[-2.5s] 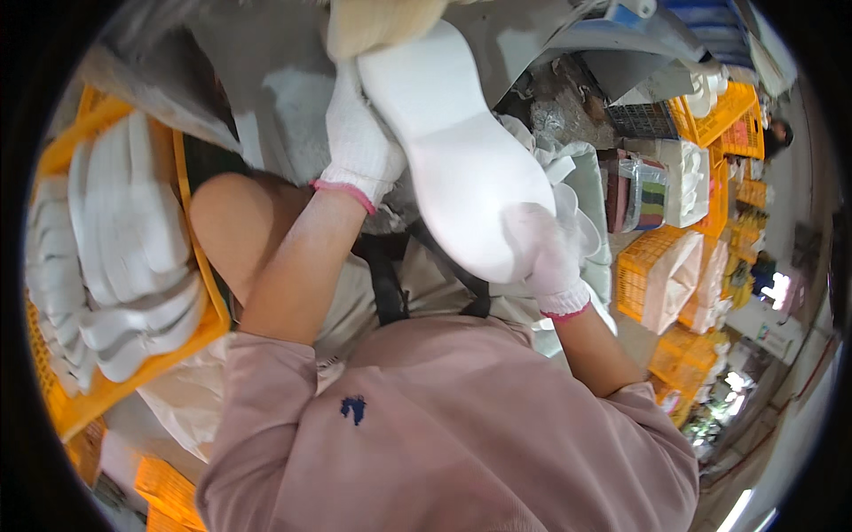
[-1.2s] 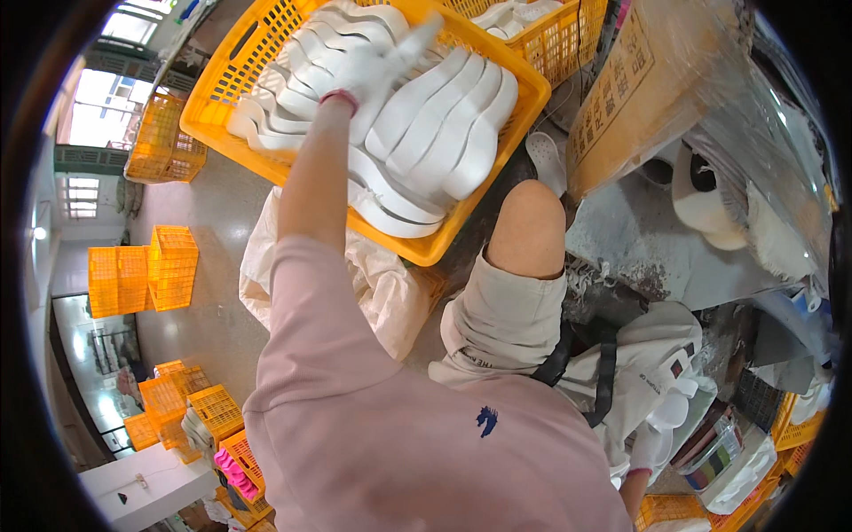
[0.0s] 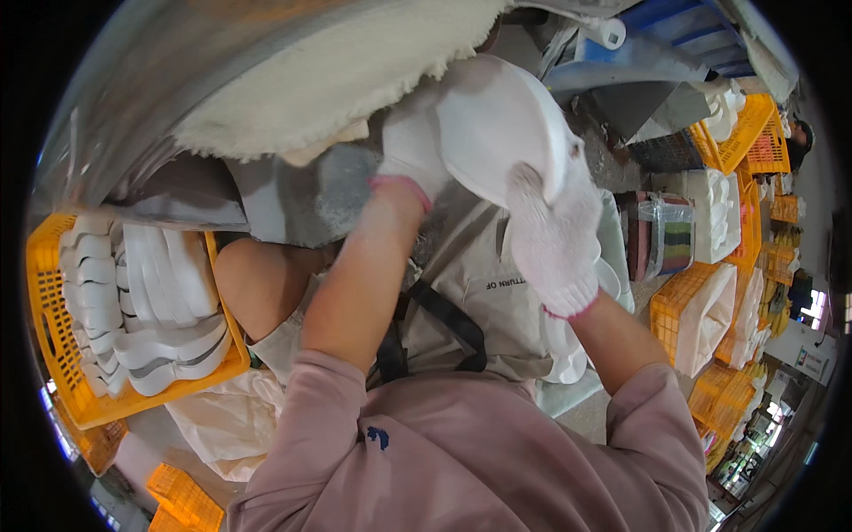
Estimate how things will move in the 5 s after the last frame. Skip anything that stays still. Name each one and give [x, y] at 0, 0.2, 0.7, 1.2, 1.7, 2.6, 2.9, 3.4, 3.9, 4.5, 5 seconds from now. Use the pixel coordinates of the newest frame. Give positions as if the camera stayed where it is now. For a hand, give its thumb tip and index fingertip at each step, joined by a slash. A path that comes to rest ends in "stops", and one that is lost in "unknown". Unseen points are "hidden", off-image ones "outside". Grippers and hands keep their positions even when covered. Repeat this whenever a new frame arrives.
white shoe sole: [499, 126] [440, 118] [412, 195] [516, 152] [450, 99] [389, 222] [380, 160] [372, 154] [373, 143] [415, 238] [400, 241]
left hand: [452, 99]/[457, 84] [386, 110]/[391, 103] [417, 181]/[416, 171] [478, 111]/[481, 128] [420, 81]/[424, 77] [335, 146]/[403, 143] [359, 110]/[382, 108] [359, 122]/[378, 116] [386, 137]/[381, 128] [367, 123]/[394, 121] [344, 162]/[409, 162]
right hand: [527, 171]/[540, 130] [470, 137]/[473, 123] [446, 86]/[451, 84] [531, 210]/[581, 135] [463, 100]/[505, 67] [430, 284]/[400, 254] [384, 192]/[384, 168] [372, 200]/[374, 187] [349, 163]/[365, 154] [359, 227]/[381, 212] [382, 322]/[397, 255]

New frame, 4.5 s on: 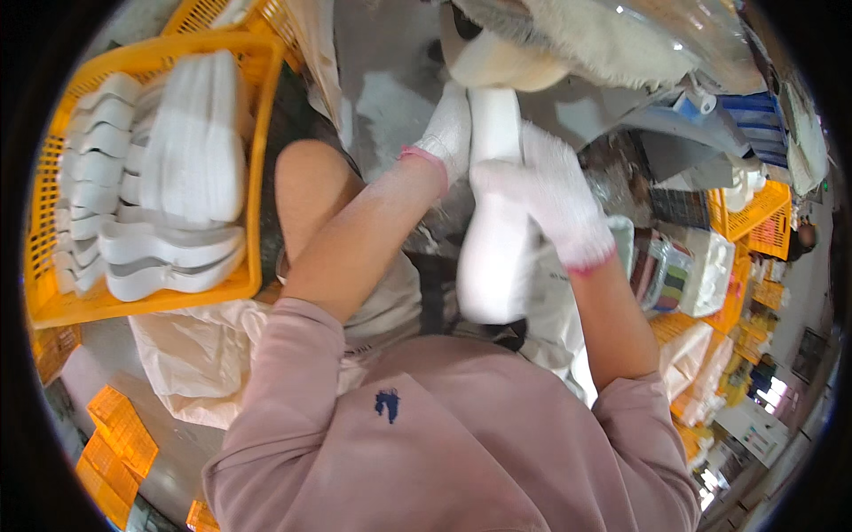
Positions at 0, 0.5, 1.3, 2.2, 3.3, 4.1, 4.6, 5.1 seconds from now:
white shoe sole: [497, 199] [495, 195] [475, 99] [496, 115] [496, 124] [500, 194] [554, 375] [540, 364]
left hand: [475, 83]/[500, 91] [448, 107]/[509, 131] [433, 74]/[467, 70] [494, 95]/[493, 90] [460, 64]/[516, 75] [494, 127]/[482, 98] [484, 156]/[464, 159] [438, 171]/[419, 183]
right hand: [472, 167]/[480, 163] [473, 263]/[502, 204] [439, 135]/[458, 103] [498, 178]/[505, 161] [518, 165]/[517, 138] [541, 308]/[529, 278] [524, 401]/[519, 403] [587, 359]/[581, 359]

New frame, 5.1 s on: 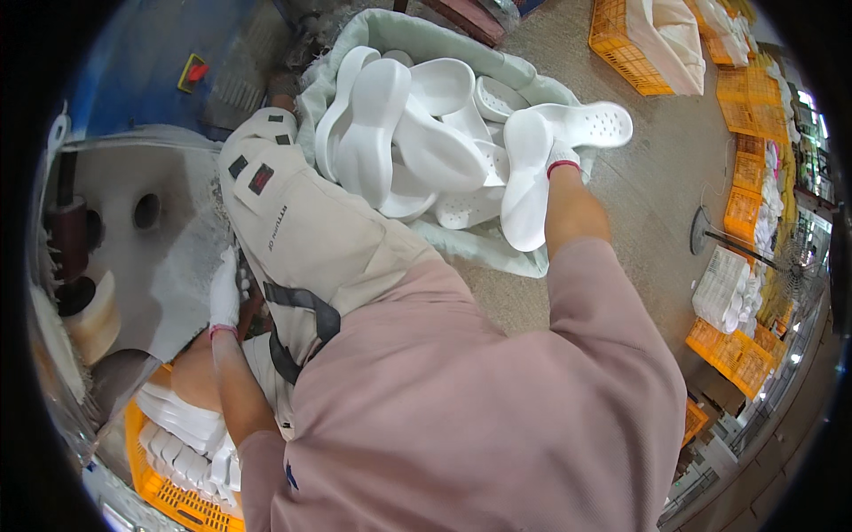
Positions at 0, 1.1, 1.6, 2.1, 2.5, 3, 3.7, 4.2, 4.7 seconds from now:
white shoe sole: hidden hidden [172, 425] [180, 433] [246, 365] [167, 236] [131, 226] [177, 254] [138, 185]
left hand: [227, 250]/[243, 257] [202, 372]/[192, 367] [172, 408]/[172, 410] [191, 412]/[181, 398] [253, 394]/[250, 370] [143, 223]/[148, 198] [158, 238]/[159, 238] [162, 231]/[166, 212] [143, 187]/[142, 182]
right hand: [556, 125]/[558, 128] [531, 170]/[538, 159] [381, 74]/[389, 73] [265, 322]/[243, 311] [203, 284]/[202, 267] [229, 286]/[199, 226] [116, 221]/[123, 212] [115, 226]/[126, 191] [139, 212]/[116, 154]

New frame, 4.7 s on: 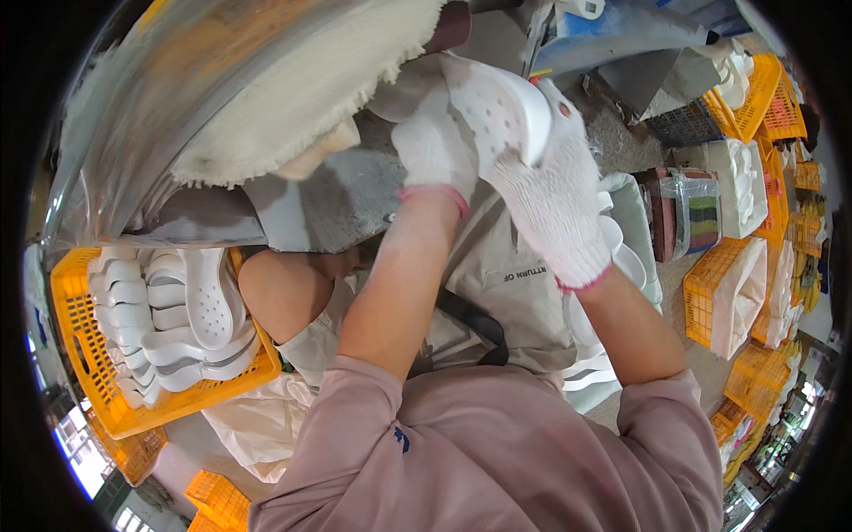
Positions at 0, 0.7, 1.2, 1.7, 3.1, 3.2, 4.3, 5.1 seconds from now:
white shoe sole: [490, 113] [431, 201] [410, 220] [370, 159] [399, 222] [389, 202] [406, 180] [455, 243]
left hand: [453, 103]/[444, 93] [424, 158]/[423, 148] [343, 153]/[408, 135] [361, 128]/[378, 114] [348, 153]/[399, 145] [341, 139]/[389, 130] [379, 140]/[398, 134] [413, 192]/[422, 179]
right hand: [509, 152]/[545, 87] [423, 85]/[449, 77] [465, 267]/[425, 233] [369, 197]/[382, 186] [394, 306]/[410, 258] [391, 289]/[418, 244] [389, 268]/[397, 227] [511, 216]/[514, 186]

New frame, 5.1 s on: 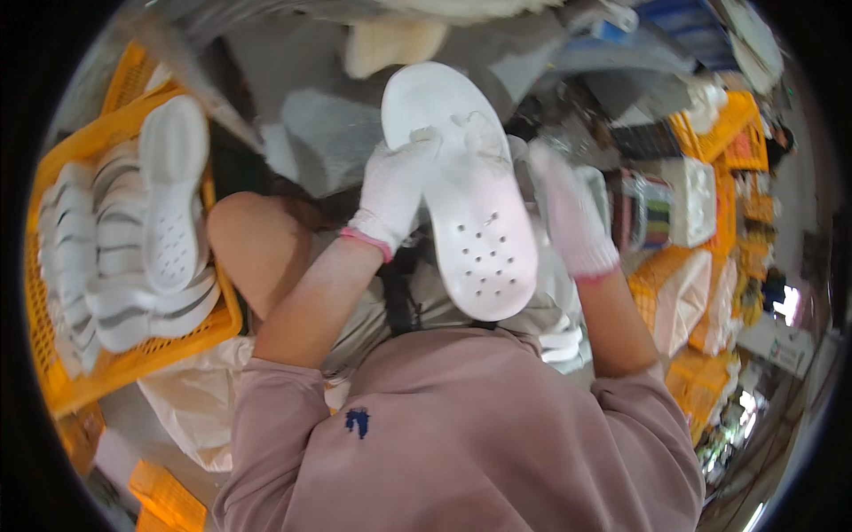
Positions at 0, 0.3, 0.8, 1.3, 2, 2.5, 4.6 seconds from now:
white shoe sole: [462, 189] [399, 172] [594, 343] hidden hidden hidden hidden
white shoe sole: [172, 193] [172, 193] [172, 193] [171, 191] [400, 319] [546, 137] [420, 121]
left hand: [433, 132]/[437, 126] [351, 113]/[372, 106] [410, 147]/[400, 148] [201, 198]/[164, 199] [378, 331]/[365, 287] [485, 77]/[494, 72] [401, 108]/[381, 99]
right hand: [526, 166]/[526, 144] [449, 210]/[441, 178] [582, 346]/[606, 349] [594, 308]/[598, 305] [525, 223]/[497, 199] [570, 219]/[600, 176] [461, 50]/[481, 42]

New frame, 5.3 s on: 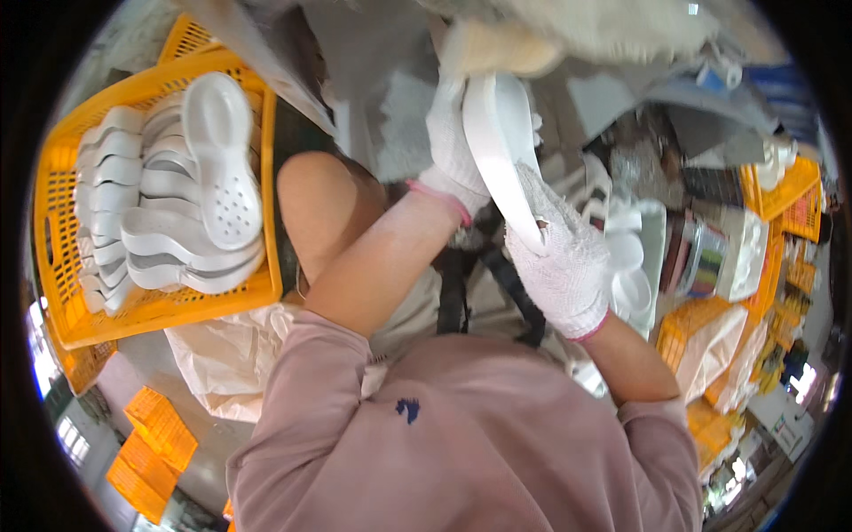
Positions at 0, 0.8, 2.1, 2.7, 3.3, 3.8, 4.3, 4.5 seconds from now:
white shoe sole: [502, 153] [491, 85] [495, 110] [500, 121] [526, 181] [644, 287] hidden hidden
left hand: [455, 72]/[515, 80] [490, 85]/[474, 79] [444, 53]/[480, 66] [460, 60]/[498, 64] [458, 88]/[443, 77] [518, 134]/[507, 153] [289, 154]/[284, 153] [216, 143]/[207, 152]
right hand: [518, 217]/[521, 166] [475, 102]/[490, 103] [476, 143]/[504, 109] [501, 188]/[511, 165] [546, 235]/[556, 195] [663, 303]/[654, 284] [670, 255]/[667, 250] [692, 263]/[690, 262]

